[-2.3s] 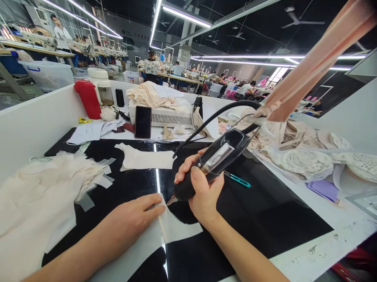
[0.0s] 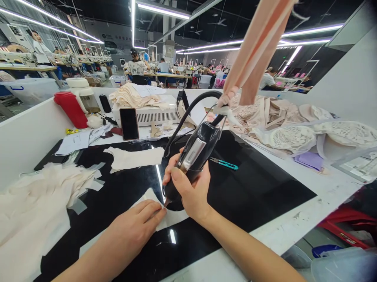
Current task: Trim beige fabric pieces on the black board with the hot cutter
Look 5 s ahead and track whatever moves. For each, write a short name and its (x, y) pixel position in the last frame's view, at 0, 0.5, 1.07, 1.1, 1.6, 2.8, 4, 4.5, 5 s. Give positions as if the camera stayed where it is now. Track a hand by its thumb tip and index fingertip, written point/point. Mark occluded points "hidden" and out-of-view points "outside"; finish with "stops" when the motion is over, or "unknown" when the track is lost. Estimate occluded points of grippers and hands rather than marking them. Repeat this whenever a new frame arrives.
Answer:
black handheld hot cutter: (193, 161) (209, 161) (224, 170) (224, 170) (210, 165) (197, 163) (262, 150) stops
beige fabric piece: (133, 227) (133, 227) (132, 226) (132, 226) (130, 226) (127, 226) (137, 236) (135, 234) (121, 210)
left hand: (148, 219)/(165, 214) (146, 220)/(165, 214) (157, 227)/(171, 222) (158, 227)/(171, 221) (158, 226)/(174, 218) (160, 225)/(171, 220) (155, 195)/(153, 203) (161, 201)/(155, 204) (133, 169)/(128, 183)
right hand: (166, 167)/(183, 158) (182, 167)/(196, 156) (200, 178)/(209, 162) (200, 178)/(208, 162) (182, 171)/(195, 159) (174, 168)/(183, 157) (165, 210)/(168, 218) (151, 186)/(149, 186) (137, 172)/(129, 180)

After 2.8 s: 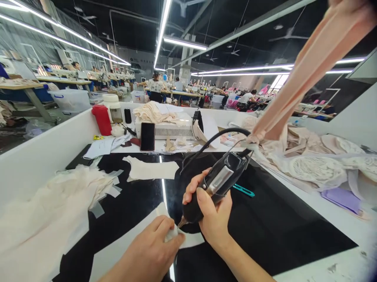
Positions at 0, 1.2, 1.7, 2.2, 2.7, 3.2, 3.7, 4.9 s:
black handheld hot cutter: (217, 184) (286, 180) stops
beige fabric piece: (141, 237) (155, 247) (156, 243) (142, 218) (155, 167) (153, 171) stops
left hand: (170, 244)/(182, 241) (171, 210)/(168, 218) (179, 217)/(170, 219) (155, 181)/(146, 193) (142, 156)/(140, 160) (140, 164)/(137, 166) (117, 163)/(119, 166) (49, 226)/(31, 229)
right hand: (196, 185)/(204, 176) (181, 227)/(181, 237) (172, 200)/(167, 199) (158, 184)/(146, 190) (171, 159)/(171, 157) (173, 163)/(173, 156) (159, 184)/(156, 184) unknown

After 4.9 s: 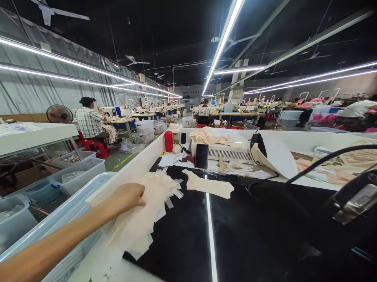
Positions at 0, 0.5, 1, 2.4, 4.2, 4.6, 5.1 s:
beige fabric piece: hidden hidden (128, 221) (199, 218) (207, 224) (204, 222) (201, 220)
left hand: (146, 201)/(139, 198) (146, 196)/(137, 201) (150, 181)/(148, 187) (209, 195)/(204, 204) (231, 261)/(226, 249) unknown

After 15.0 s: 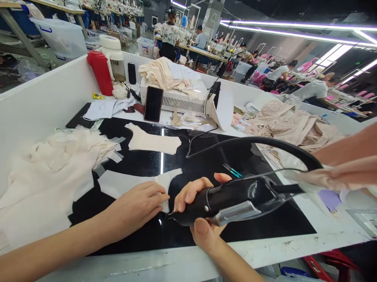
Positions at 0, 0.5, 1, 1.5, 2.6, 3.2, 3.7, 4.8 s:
black handheld hot cutter: (227, 202) (222, 195) (225, 196) (224, 192) (230, 199) (223, 196) (227, 201) (230, 197)
left hand: (161, 205)/(168, 206) (158, 201)/(167, 201) (168, 206)/(172, 198) (166, 202)/(172, 196) (167, 206)/(165, 213) (168, 207)/(170, 212) (166, 208)/(166, 206) (167, 211)/(168, 212)
right hand: (198, 222)/(217, 178) (198, 209)/(218, 172) (199, 212)/(219, 175) (199, 203)/(221, 170) (204, 213)/(226, 175) (197, 208)/(219, 174) (199, 216)/(219, 178) (203, 209)/(216, 173)

